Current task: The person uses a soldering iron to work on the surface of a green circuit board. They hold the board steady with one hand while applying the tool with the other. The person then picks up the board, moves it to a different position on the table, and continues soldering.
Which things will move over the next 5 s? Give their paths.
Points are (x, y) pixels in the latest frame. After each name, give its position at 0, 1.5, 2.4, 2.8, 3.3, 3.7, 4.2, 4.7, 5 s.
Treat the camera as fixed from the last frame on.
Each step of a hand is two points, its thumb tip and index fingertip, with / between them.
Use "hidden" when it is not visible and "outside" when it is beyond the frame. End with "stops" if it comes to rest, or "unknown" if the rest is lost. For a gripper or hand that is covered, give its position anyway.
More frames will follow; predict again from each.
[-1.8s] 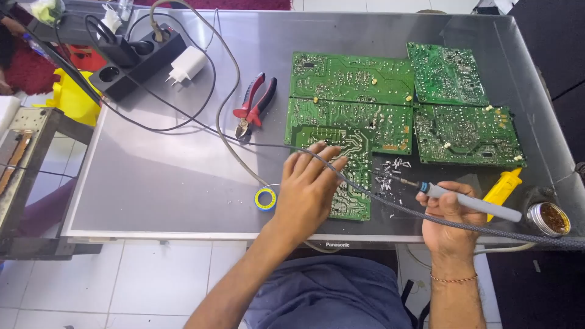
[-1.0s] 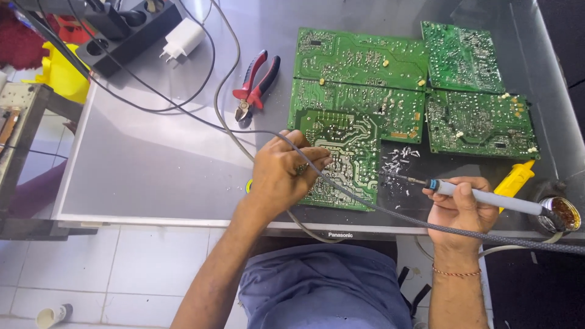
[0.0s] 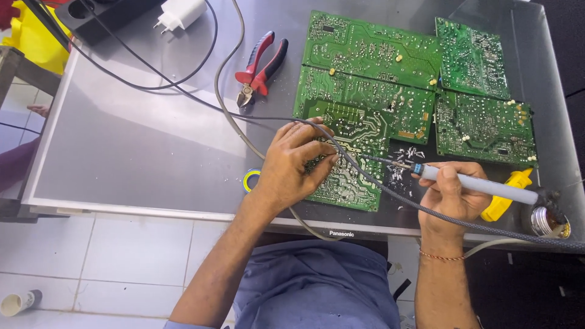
left hand: (337, 157)/(335, 154) (342, 141)/(340, 139) (344, 142)/(342, 141) stops
right hand: (445, 169)/(444, 170) (445, 160)/(444, 163) (439, 157)/(442, 161) stops

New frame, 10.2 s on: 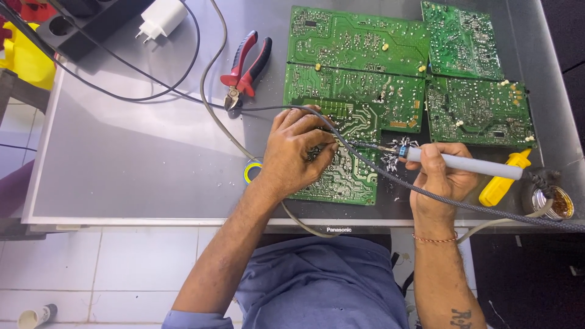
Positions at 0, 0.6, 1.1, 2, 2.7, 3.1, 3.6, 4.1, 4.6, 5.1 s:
grey soldering iron: (456, 162) (457, 162) (457, 162) (455, 160) (470, 158) (455, 166) (444, 164) (434, 170) stops
left hand: (337, 145)/(334, 145) (338, 145)/(335, 144) (338, 146)/(337, 145) (338, 143)/(335, 143) (322, 127)/(320, 126) (318, 144)/(314, 147) (309, 146)/(305, 148) (305, 153)/(302, 153) stops
right hand: (428, 146)/(427, 153) (430, 145)/(429, 152) (430, 145)/(430, 151) (428, 145)/(429, 151) (447, 146)/(446, 149) (431, 152)/(430, 154) (408, 149)/(409, 151) (400, 153)/(403, 156) stops

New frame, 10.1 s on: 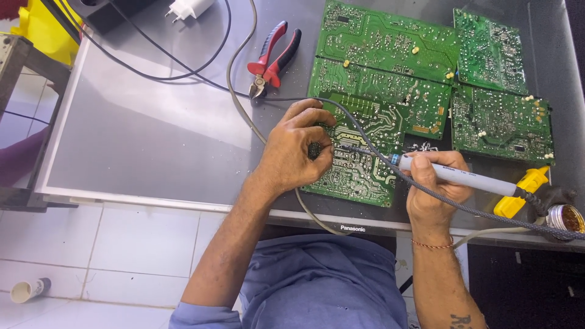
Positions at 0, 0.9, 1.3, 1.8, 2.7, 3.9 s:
left hand: (331, 151)/(329, 150) (331, 148)/(328, 149) (330, 150)/(327, 149) (331, 150)/(329, 148) (328, 130)/(329, 128) (314, 157)/(314, 155)
right hand: (419, 155)/(420, 159) (427, 158)/(429, 163) (419, 156)/(422, 160) (422, 156)/(424, 159) (433, 155)/(433, 162) (429, 160)/(431, 164)

